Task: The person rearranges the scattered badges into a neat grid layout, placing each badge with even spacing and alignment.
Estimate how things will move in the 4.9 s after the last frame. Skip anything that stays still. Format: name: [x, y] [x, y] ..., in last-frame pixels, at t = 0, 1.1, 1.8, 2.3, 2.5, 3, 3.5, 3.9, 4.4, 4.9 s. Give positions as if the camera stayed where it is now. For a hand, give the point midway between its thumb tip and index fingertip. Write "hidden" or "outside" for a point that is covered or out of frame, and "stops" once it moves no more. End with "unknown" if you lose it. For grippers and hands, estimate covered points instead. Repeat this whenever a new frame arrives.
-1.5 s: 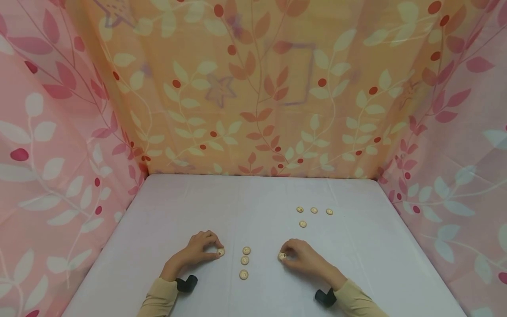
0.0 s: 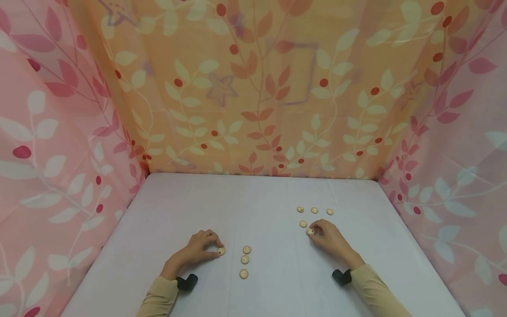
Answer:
round cream badge with dark mark: [311, 232] [319, 224] stops
right hand: [311, 234] [319, 226] [311, 227] [295, 232] [288, 236] [271, 239] [252, 246] [245, 250] stops

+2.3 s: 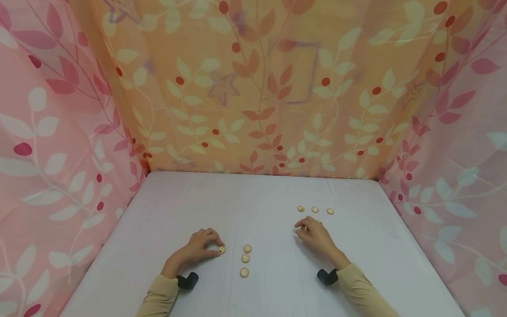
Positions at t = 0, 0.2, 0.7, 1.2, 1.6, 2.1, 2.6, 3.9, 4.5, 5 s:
round cream badge: [247, 248] [247, 248] [247, 248] [247, 248] [247, 248] [247, 250] [249, 249] [268, 244] [279, 241] [291, 237]
right hand: [296, 232] [288, 235] [272, 238] [253, 245] [246, 249] [244, 252] [247, 251] [266, 247] [277, 244] [289, 240]

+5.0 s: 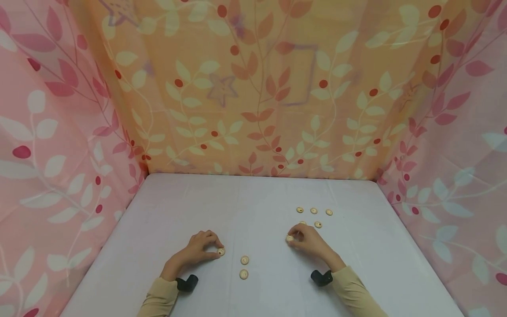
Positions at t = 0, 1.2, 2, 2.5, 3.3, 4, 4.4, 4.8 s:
round cream badge: [290, 238] [321, 228] [332, 226] stops
right hand: [288, 241] [321, 230] [333, 228] [334, 227] [332, 227] [314, 229] [298, 233] [283, 238]

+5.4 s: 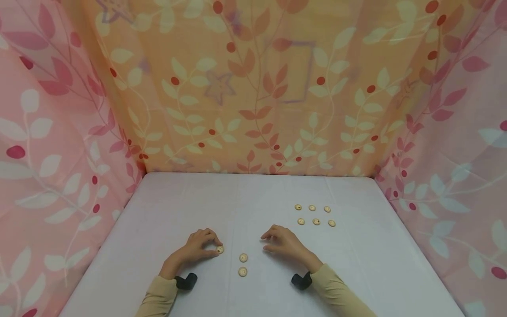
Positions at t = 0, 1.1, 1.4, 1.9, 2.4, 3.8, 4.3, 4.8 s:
round cream badge: [243, 258] [243, 258] [243, 258] [244, 259] [247, 258] [288, 242] [300, 239] [305, 238]
right hand: [262, 246] [240, 258] [240, 259] [242, 262] [246, 260] [287, 245] [300, 242] [305, 240]

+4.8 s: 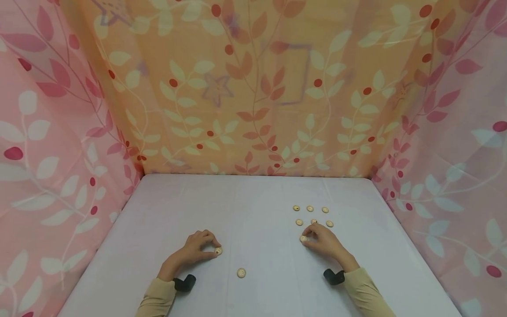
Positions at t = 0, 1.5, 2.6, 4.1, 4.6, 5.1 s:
round cream badge: [242, 273] [242, 273] [242, 273] [241, 272] [243, 269] [251, 260]
right hand: [303, 241] [288, 241] [254, 249] [236, 277] [238, 274] [246, 264]

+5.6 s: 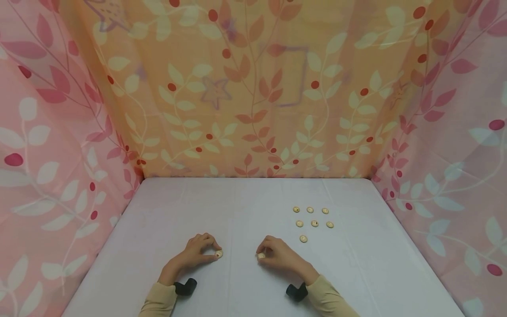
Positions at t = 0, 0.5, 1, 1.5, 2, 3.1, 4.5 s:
round cream badge: [261, 255] [272, 251] [285, 245] [297, 241] [308, 238] [333, 236] [336, 237]
round cream badge with red dot: [219, 254] [219, 254] [219, 254] [219, 254] [219, 254] [219, 253] [245, 246]
left hand: [216, 257] [216, 257] [216, 257] [216, 257] [216, 257] [216, 257] [245, 249]
right hand: [257, 260] [269, 256] [282, 249] [295, 244] [306, 241] [333, 237] [335, 238]

